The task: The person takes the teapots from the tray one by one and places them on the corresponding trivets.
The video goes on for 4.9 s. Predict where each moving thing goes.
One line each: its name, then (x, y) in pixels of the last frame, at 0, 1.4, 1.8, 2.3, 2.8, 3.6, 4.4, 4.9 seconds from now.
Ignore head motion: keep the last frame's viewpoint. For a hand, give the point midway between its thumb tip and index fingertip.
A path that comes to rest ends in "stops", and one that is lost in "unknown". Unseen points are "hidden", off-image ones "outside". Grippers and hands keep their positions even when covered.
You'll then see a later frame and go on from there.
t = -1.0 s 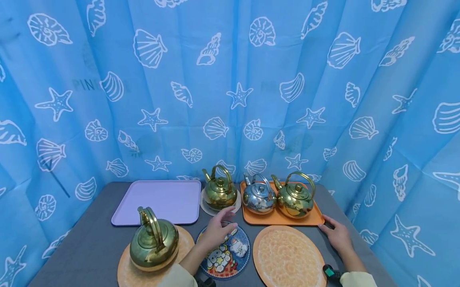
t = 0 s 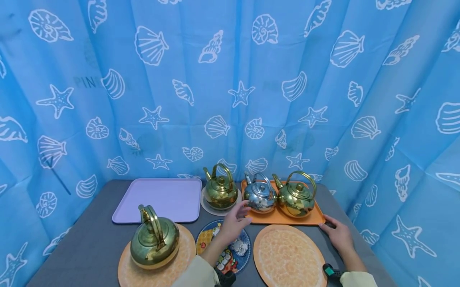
silver teapot: (260, 196) (262, 196) (264, 199) (266, 204) (265, 204) (263, 206) (257, 210) (250, 214)
left hand: (254, 208) (275, 189) (272, 190) (272, 191) (272, 192) (265, 194) (258, 196) (251, 200)

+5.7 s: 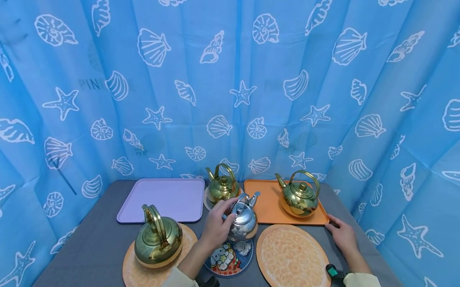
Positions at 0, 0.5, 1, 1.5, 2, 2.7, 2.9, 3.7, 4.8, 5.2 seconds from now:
silver teapot: (242, 222) (240, 226) (238, 229) (234, 231) (231, 230) (230, 231) stops
left hand: (241, 206) (239, 210) (237, 213) (231, 213) (228, 213) (226, 214) (226, 215) (224, 216) (276, 239) (283, 237)

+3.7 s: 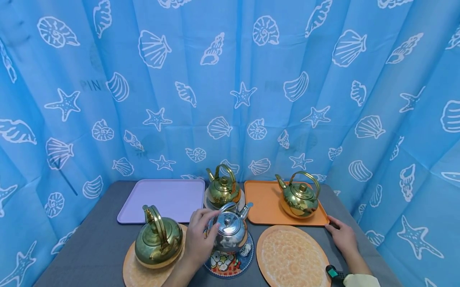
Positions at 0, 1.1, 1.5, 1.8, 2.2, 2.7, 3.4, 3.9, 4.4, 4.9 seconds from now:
left hand: (224, 217) (275, 239) (283, 238) (285, 233) (282, 226) (279, 224) (276, 225) stops

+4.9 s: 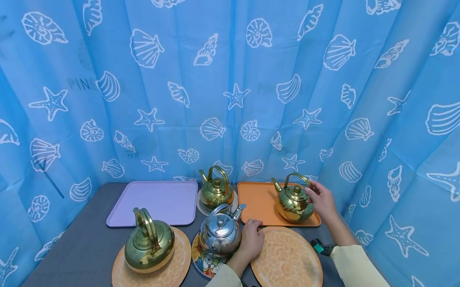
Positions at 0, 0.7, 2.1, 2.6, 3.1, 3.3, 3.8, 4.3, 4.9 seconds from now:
gold teapot: (295, 203) (301, 206) (300, 228) (296, 233) (294, 237) stops
left hand: (267, 227) (267, 227) (268, 227) (267, 227) (268, 227) (268, 227) (269, 228) (273, 227) (276, 212)
right hand: (312, 184) (322, 188) (324, 204) (319, 211) (315, 224) (316, 229) (320, 218) (322, 213) (326, 208)

